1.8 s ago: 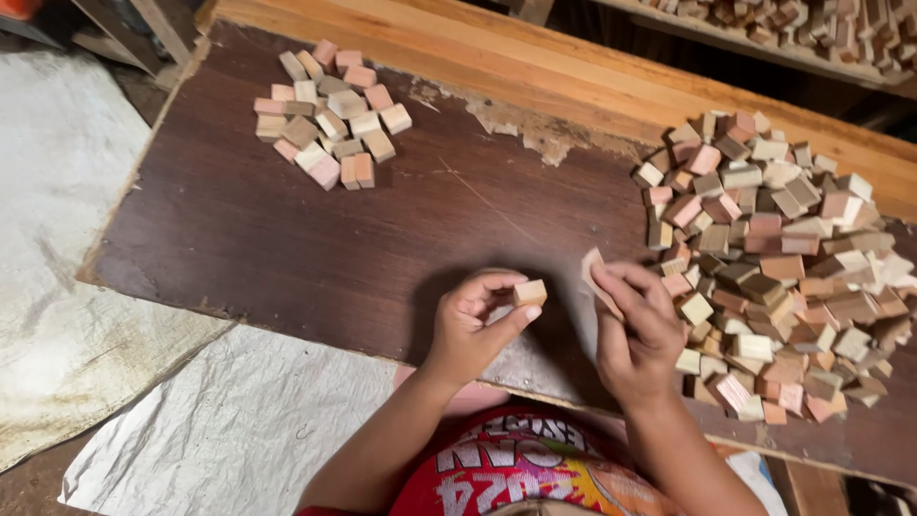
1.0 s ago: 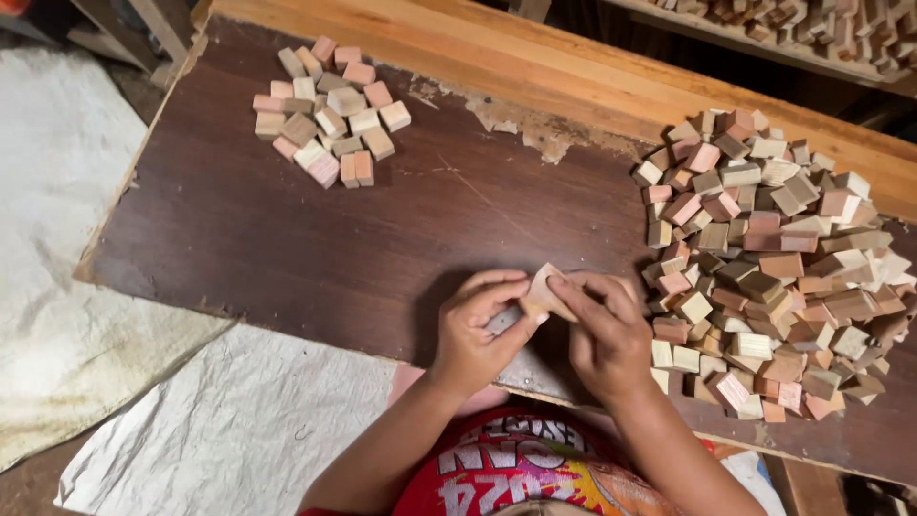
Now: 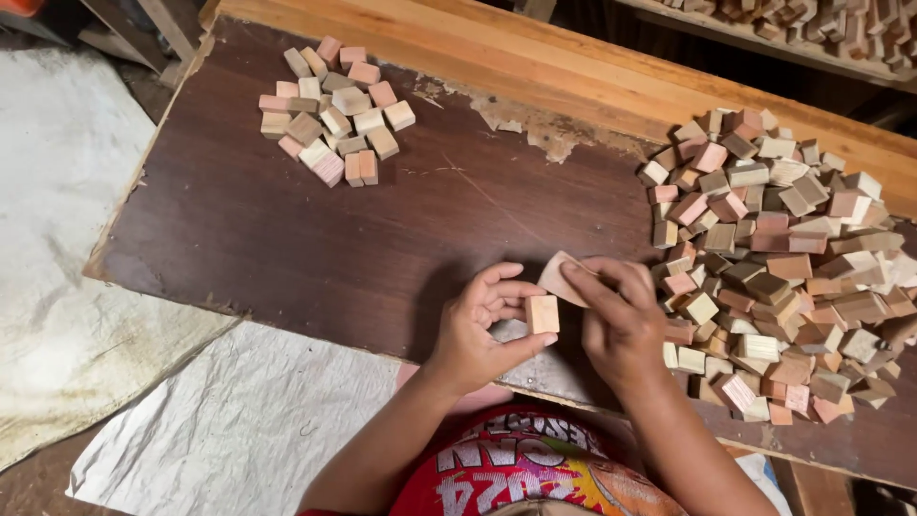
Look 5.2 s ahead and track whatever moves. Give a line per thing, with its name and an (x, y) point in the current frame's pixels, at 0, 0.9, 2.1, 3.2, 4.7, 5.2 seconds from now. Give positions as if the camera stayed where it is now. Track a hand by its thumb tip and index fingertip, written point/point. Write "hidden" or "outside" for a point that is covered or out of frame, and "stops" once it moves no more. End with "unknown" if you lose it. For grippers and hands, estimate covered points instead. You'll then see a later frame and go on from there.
folded piece of sandpaper: (563, 277) (401, 116) (697, 287) (577, 295) (563, 307) (596, 290)
peach wooden block: (542, 314) (348, 127) stops
tan wooden block: hidden hidden (627, 253) (559, 303) (542, 300) (556, 308)
left hand: (547, 339)/(514, 268) (367, 145)/(330, 112) (629, 276)/(638, 233) (571, 314)/(560, 266) (557, 314)/(550, 282) (567, 325)/(552, 295)
right hand: (588, 295)/(560, 283) (409, 135)/(405, 101) (690, 297)/(689, 281) (590, 311)/(580, 283) (602, 317)/(587, 295) (614, 299)/(589, 275)

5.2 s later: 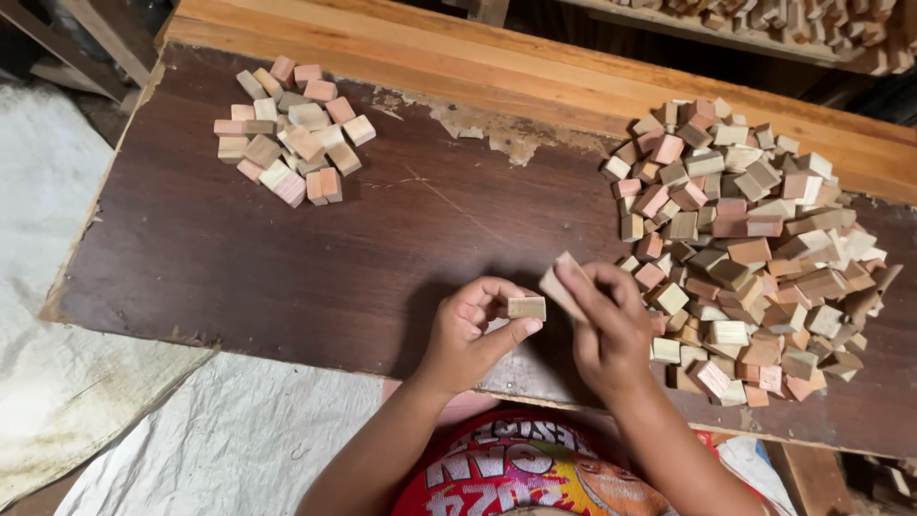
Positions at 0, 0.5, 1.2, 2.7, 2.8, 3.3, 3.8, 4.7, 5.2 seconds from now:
folded piece of sandpaper: (565, 287) (562, 286) (554, 295) (561, 285) (585, 273) (566, 280) (557, 289) (554, 306) (551, 310)
left hand: (538, 324)/(522, 295) (532, 316)/(521, 289) (528, 317)/(516, 296) (536, 332)/(538, 308) (537, 329)/(538, 302) (531, 330)/(532, 299) (535, 325)/(530, 287) stops
right hand: (583, 295)/(556, 273) (574, 304)/(551, 283) (572, 309)/(552, 275) (552, 288)/(561, 294) (558, 269)/(566, 279) (560, 280)/(566, 284) (549, 292)/(558, 304) (545, 306)/(562, 316) (539, 309)/(559, 321)

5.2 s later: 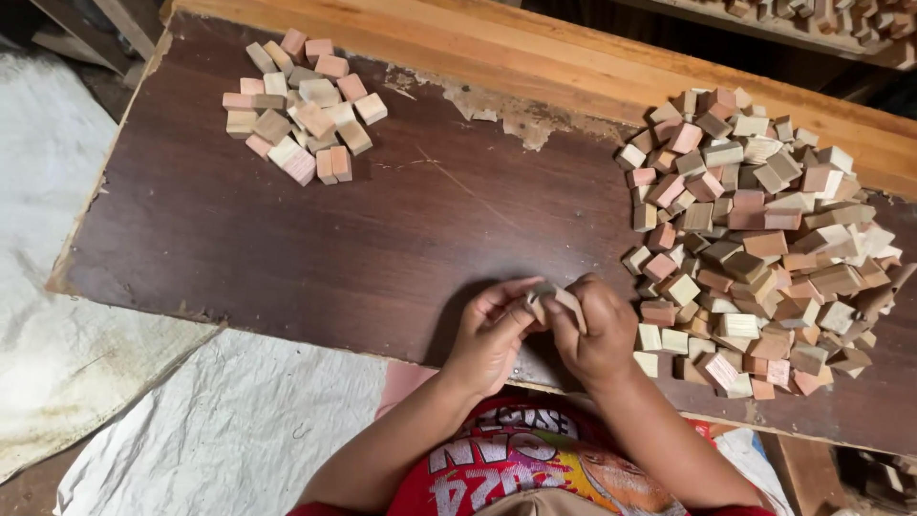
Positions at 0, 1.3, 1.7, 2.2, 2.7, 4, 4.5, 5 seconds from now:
folded piece of sandpaper: (559, 300) (575, 312) (573, 279) (562, 304) (552, 315) (402, 143) (661, 58) (792, 284)
tan wooden block: (534, 305) (553, 314) (544, 317) (533, 309) (522, 317) hidden (362, 164) (362, 164)
left hand: (534, 301)/(536, 277) (545, 323)/(548, 290) (552, 340)/(547, 297) (550, 330)/(545, 284) (544, 326)/(530, 300) (365, 184)/(348, 164) (548, 273)/(551, 253) (624, 349)/(629, 346)
right hand: (547, 298)/(566, 310) (576, 294)/(583, 316) (566, 274)/(581, 301) (552, 295)/(567, 314) (551, 305)/(567, 324) (404, 136)/(407, 150) (657, 51)/(616, 83) (789, 284)/(771, 300)

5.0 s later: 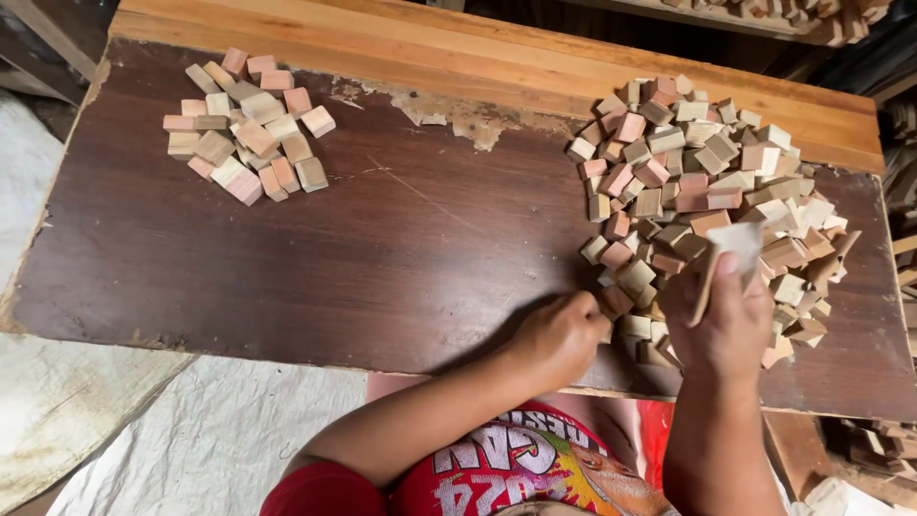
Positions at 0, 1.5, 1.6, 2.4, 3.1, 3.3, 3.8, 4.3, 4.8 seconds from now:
folded piece of sandpaper: (728, 258) (565, 267) (553, 281) (552, 289) (560, 268) (541, 280) (539, 299) (562, 294) (537, 302)
pale cream wooden block: hidden (544, 307) (531, 297) (524, 304) (520, 301) (512, 303) (494, 297) (510, 313) (507, 312)
left hand: (587, 336)/(592, 333) (539, 301)/(545, 284) (534, 295)/(540, 280) (539, 315)/(531, 294) (523, 313)/(520, 296) (516, 311)/(514, 295) (507, 312)/(504, 294) (514, 323)/(515, 301) (512, 319)/(519, 294)
right hand: (725, 257)/(711, 274) (549, 270)/(550, 287) (548, 273)/(545, 289) (541, 280)/(555, 309) (539, 275)/(551, 302) (532, 275)/(549, 307) (536, 292)/(550, 324) (556, 283)/(564, 319) (529, 290)/(546, 315)

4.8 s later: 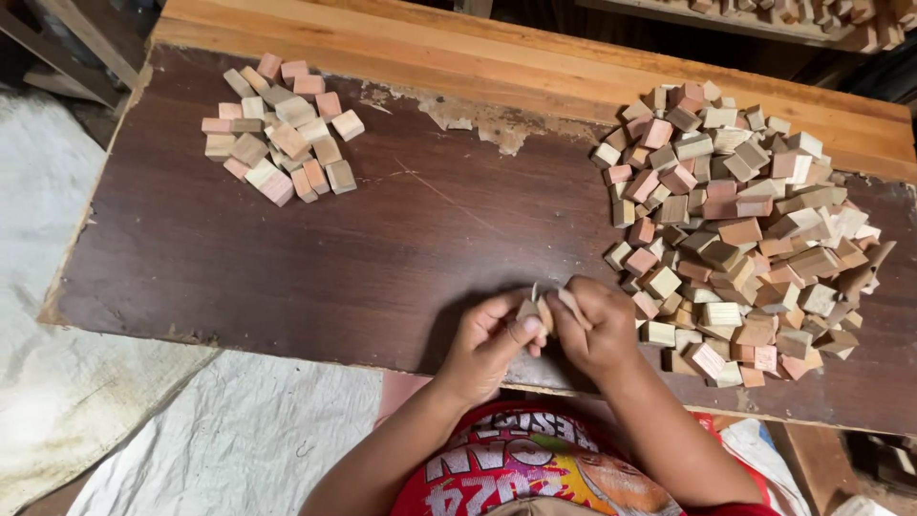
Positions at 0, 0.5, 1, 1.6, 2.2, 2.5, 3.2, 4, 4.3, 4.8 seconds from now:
folded piece of sandpaper: (559, 305) (560, 311) (573, 307) (561, 305) (594, 289) (544, 303) (581, 302) (587, 287) (581, 307) (549, 319)
pale cream wooden block: (530, 314) (531, 314) (537, 326) (533, 325) (530, 319) (529, 315) (522, 314) (533, 334) (517, 313) (501, 302)
left hand: (534, 321)/(541, 297) (533, 316)/(546, 299) (531, 327)/(540, 311) (529, 324)/(541, 307) (532, 328)/(535, 294) (538, 333)/(538, 294) (536, 338)/(535, 307) (540, 358)/(542, 318) (537, 338)/(536, 290) (509, 317)/(503, 287)
right hand: (551, 293)/(568, 319) (565, 298)/(578, 328) (578, 297)/(588, 327) (565, 289)/(582, 317) (592, 276)/(602, 312) (544, 309)/(572, 325) (572, 302)/(576, 322) (576, 288)/(588, 310) (582, 301)/(589, 337) (546, 314)/(563, 341)

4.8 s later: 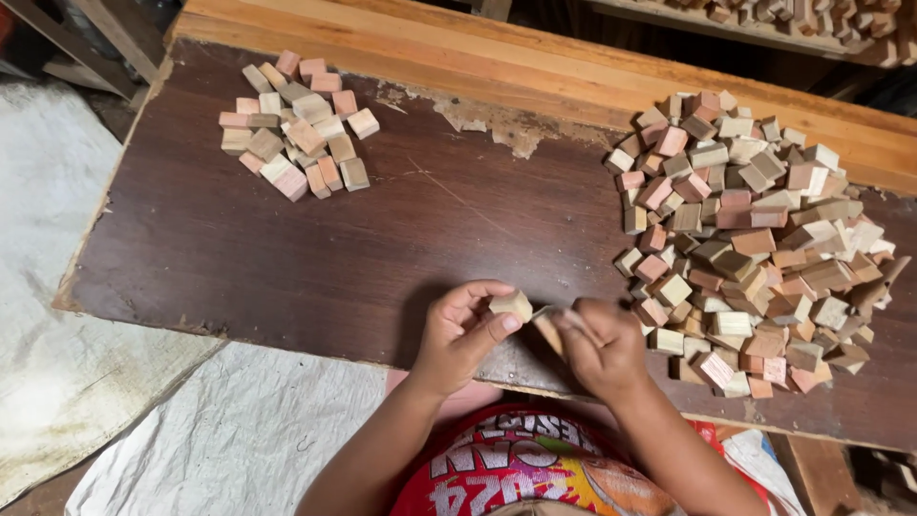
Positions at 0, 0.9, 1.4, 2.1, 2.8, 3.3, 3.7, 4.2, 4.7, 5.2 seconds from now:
folded piece of sandpaper: (557, 324) (582, 283) (562, 306) (557, 312) (561, 319) (574, 286) (585, 327) (567, 325) (555, 314) (548, 306)
pale cream wooden block: (510, 307) (541, 340) (537, 315) (538, 327) (535, 322) (559, 334) (557, 326) (545, 314) (534, 311) (524, 292)
left hand: (518, 322)/(512, 291) (540, 339)/(544, 307) (555, 328)/(544, 303) (553, 337)/(549, 322) (550, 333)/(546, 321) (570, 353)/(561, 322) (566, 349)/(558, 319) (557, 343)/(550, 297) (546, 342)/(546, 294) (530, 307)/(532, 273)
right hand: (554, 319)/(570, 346) (569, 285)/(586, 314) (557, 305)/(578, 332) (553, 310)/(581, 338) (564, 312)/(586, 336) (567, 289)/(588, 326) (587, 308)/(611, 339) (558, 318)/(581, 355) (557, 307)/(579, 333) (546, 300)/(559, 332)

